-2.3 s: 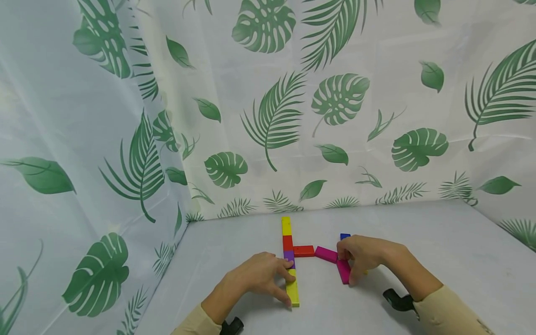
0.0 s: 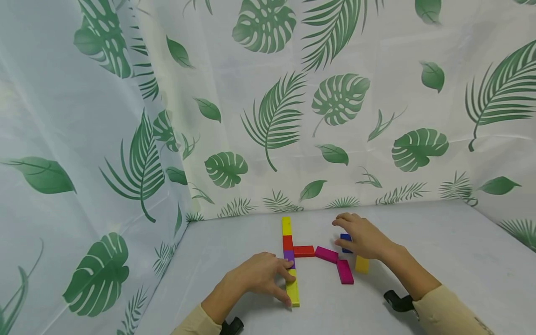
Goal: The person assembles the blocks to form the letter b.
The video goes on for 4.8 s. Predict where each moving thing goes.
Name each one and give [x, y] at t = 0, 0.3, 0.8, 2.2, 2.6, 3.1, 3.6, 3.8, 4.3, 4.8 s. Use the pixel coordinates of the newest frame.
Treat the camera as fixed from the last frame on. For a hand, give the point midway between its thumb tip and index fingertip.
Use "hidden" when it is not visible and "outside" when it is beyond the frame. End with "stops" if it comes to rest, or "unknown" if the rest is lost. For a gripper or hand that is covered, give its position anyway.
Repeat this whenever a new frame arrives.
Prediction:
blue block: [346, 241] [346, 241] [346, 241] [346, 244] [346, 241] [344, 238] [341, 233] [337, 233] [333, 228] [331, 234]
right hand: [342, 234] [344, 233] [346, 237] [348, 248] [347, 244] [345, 239] [339, 236] [338, 237] [333, 234] [331, 234]

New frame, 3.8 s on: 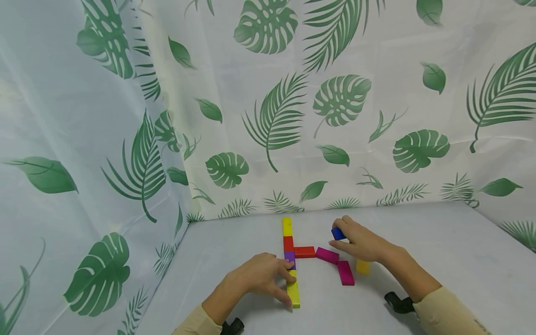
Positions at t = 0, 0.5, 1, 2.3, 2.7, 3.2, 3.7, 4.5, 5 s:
blue block: [338, 234] [334, 229] [332, 234] [332, 253] [332, 265] [332, 270] [331, 280] [336, 292] [337, 295]
right hand: [339, 238] [334, 235] [332, 234] [332, 257] [333, 268] [332, 274] [332, 282] [333, 294] [334, 295]

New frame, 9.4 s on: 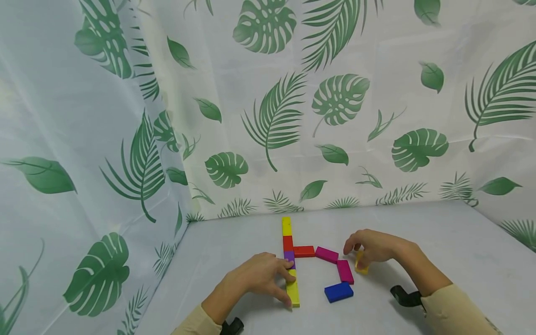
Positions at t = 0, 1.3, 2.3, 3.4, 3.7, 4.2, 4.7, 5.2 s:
orange-yellow block: [361, 262] [355, 257] [344, 242] [324, 251] [319, 258] [314, 265] [313, 273] [312, 278]
right hand: [360, 261] [360, 260] [344, 244] [326, 252] [320, 259] [315, 268] [313, 274] [312, 277]

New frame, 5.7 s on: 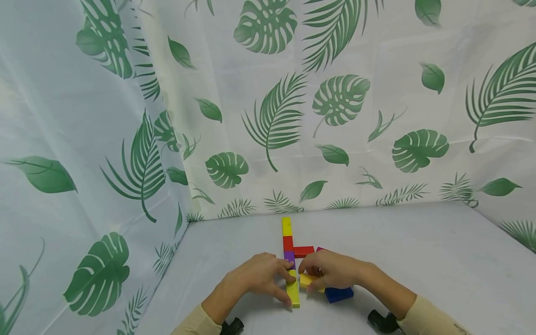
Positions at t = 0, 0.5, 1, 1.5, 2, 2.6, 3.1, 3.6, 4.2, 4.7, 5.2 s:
right hand: [311, 281] [310, 285] [310, 288] [311, 289] [312, 291] [311, 291] [327, 284] [338, 292] stops

